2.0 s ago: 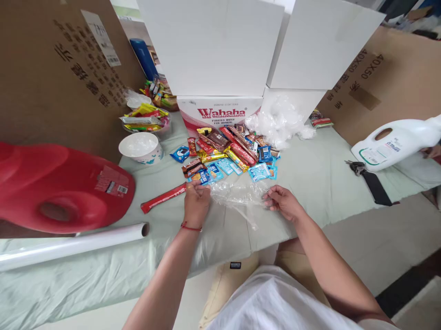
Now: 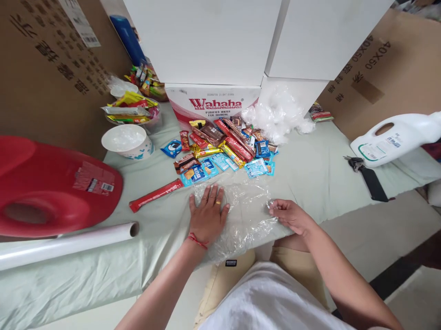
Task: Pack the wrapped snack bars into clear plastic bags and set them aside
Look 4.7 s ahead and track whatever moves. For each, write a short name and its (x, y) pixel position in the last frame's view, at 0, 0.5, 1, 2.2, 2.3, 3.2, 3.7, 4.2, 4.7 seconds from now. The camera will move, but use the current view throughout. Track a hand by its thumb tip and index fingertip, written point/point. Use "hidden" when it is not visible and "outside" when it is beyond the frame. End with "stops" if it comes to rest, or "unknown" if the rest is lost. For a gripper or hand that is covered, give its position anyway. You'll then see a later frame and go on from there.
clear plastic bag: (243, 216) (246, 217) (250, 210) (246, 221) stops
left hand: (227, 205)/(226, 189) (210, 207)/(209, 193) (216, 200)/(221, 192) (241, 190)/(240, 181) stops
right hand: (267, 212)/(271, 212) (286, 212)/(290, 215) (234, 263)/(225, 246) (278, 202)/(278, 198) (268, 209)/(267, 202) (276, 213)/(280, 218) (276, 224)/(272, 222) (277, 224)/(284, 224) (277, 228)/(275, 224)

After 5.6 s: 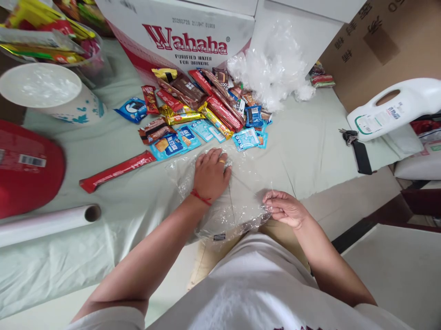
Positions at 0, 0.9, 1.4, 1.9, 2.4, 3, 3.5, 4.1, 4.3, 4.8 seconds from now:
clear plastic bag: (232, 199) (231, 199) (231, 200) (233, 198) (232, 197) (235, 195) (229, 200) (225, 197) (226, 197) (222, 205)
bunch of red and yellow snack bars: (218, 106) (218, 106) (218, 106) (218, 106) (218, 106) (219, 105) (212, 105) (216, 113) (226, 135) (208, 188)
left hand: (229, 166)/(228, 156) (229, 166)/(228, 156) (229, 167)/(227, 156) (229, 166)/(228, 155) (230, 166)/(230, 155) (232, 167)/(233, 156) (223, 156)/(228, 155) (182, 137)/(210, 140) (175, 137)/(205, 136) (176, 133)/(198, 132)
right hand: (267, 203)/(265, 201) (267, 208)/(264, 204) (266, 211)/(271, 207) (271, 212)/(274, 212) (279, 201)/(285, 208) (237, 121)/(237, 107) (209, 126)/(229, 109) (230, 131)/(233, 118) (239, 152)/(232, 133) (218, 200)/(206, 171)

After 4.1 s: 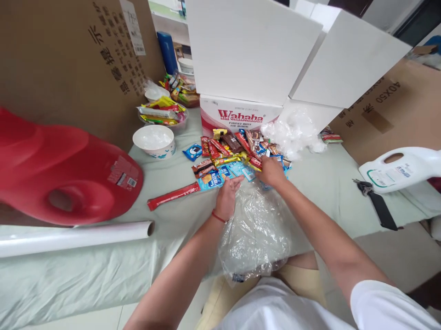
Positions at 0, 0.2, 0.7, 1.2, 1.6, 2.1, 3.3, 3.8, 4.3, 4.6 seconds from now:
clear plastic bag: (254, 231) (253, 231) (249, 238) (245, 237) (250, 227) (251, 228) (256, 223) (259, 223) (247, 228) (248, 229)
bunch of red and yellow snack bars: (254, 160) (265, 179) (243, 220) (244, 214) (241, 219) (241, 224) (284, 287) (293, 208) (245, 208) (240, 215)
left hand: (228, 176)/(244, 179) (222, 174)/(242, 175) (222, 172)/(237, 173) (225, 170)/(237, 175) (227, 170)/(239, 177) (243, 187)/(243, 201) (245, 209)/(244, 193) (255, 223)/(239, 195) (228, 222)/(227, 196) (218, 220)/(223, 197)
right hand: (259, 173)/(262, 163) (268, 191)/(264, 176) (246, 233)/(238, 204) (251, 230)/(249, 214) (243, 230)/(237, 207) (250, 230)/(241, 215) (286, 285)/(268, 279) (291, 220)/(282, 193) (249, 221)/(245, 197) (242, 229)/(237, 201)

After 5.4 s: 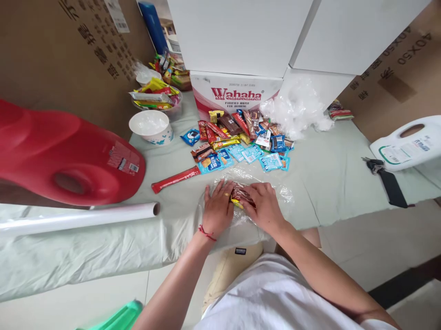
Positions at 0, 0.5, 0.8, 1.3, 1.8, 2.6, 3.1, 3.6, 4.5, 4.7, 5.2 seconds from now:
clear plastic bag: (249, 200) (247, 206) (248, 207) (251, 195) (246, 194) (249, 191) (232, 191) (246, 197) (257, 200) stops
bunch of red and yellow snack bars: (243, 196) (249, 199) (249, 199) (249, 199) (249, 199) (253, 198) (240, 194) (247, 197) (257, 200) (260, 203) (260, 202)
left hand: (228, 202)/(235, 185) (222, 201)/(229, 185) (230, 216)/(230, 199) (216, 200)/(216, 205) (204, 205)/(207, 199) (246, 203)/(253, 198) (245, 203)/(247, 206) unknown
right hand: (241, 201)/(241, 190) (247, 236)/(245, 217) (267, 230)/(259, 227) (279, 204)/(277, 205) (277, 197)/(277, 204) (254, 172)/(254, 167) (250, 195)/(246, 197) (239, 222)/(235, 216) (263, 218)/(255, 215) (292, 188)/(288, 187) (278, 201)/(281, 207)

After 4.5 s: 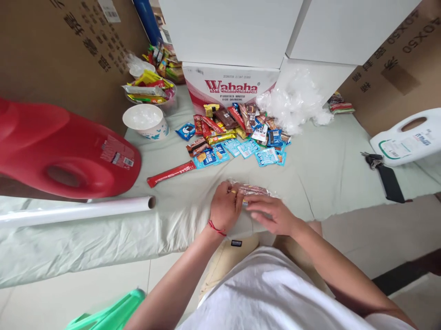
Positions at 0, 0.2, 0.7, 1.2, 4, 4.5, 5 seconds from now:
clear plastic bag: (251, 193) (256, 196) (253, 195) (244, 191) hidden (340, 98) (340, 98)
bunch of red and yellow snack bars: (251, 193) (254, 196) (254, 196) (243, 191) hidden (340, 98) (340, 98)
left hand: (240, 190)/(241, 185) (240, 192)/(242, 185) (241, 196)/(247, 187) (251, 211)/(256, 189) unknown
right hand: (256, 211)/(248, 208) (286, 182)/(283, 181) (272, 195)/(275, 201) (253, 204)/(245, 196) unknown

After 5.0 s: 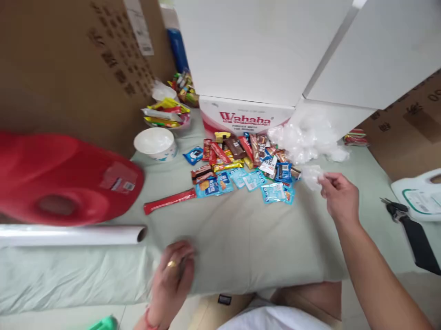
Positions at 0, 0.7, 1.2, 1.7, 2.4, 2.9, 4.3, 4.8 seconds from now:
clear plastic bag: (311, 177) (263, 221) (280, 218) (279, 220) (278, 217) (259, 216) hidden (248, 217)
clear plastic bowl: (171, 121) (171, 121) (168, 120) (184, 126) (268, 150) (228, 129) (367, 145) (365, 146)
bunch of yellow and pink snack packets: (166, 113) (166, 113) (164, 111) (183, 118) (266, 142) (260, 143) (251, 144) (251, 144)
left hand: (192, 257)/(197, 252) (240, 210)/(237, 207) (192, 128)/(188, 123) (195, 129)/(197, 132) (253, 153)/(253, 154) (242, 140)/(243, 143) unknown
right hand: (315, 177)/(317, 178) (280, 214)/(282, 213) (291, 229)/(289, 224) (293, 229)/(289, 223) (294, 229)/(288, 222) (278, 223)/(271, 213) (366, 150)/(364, 158) (342, 187)/(338, 186)

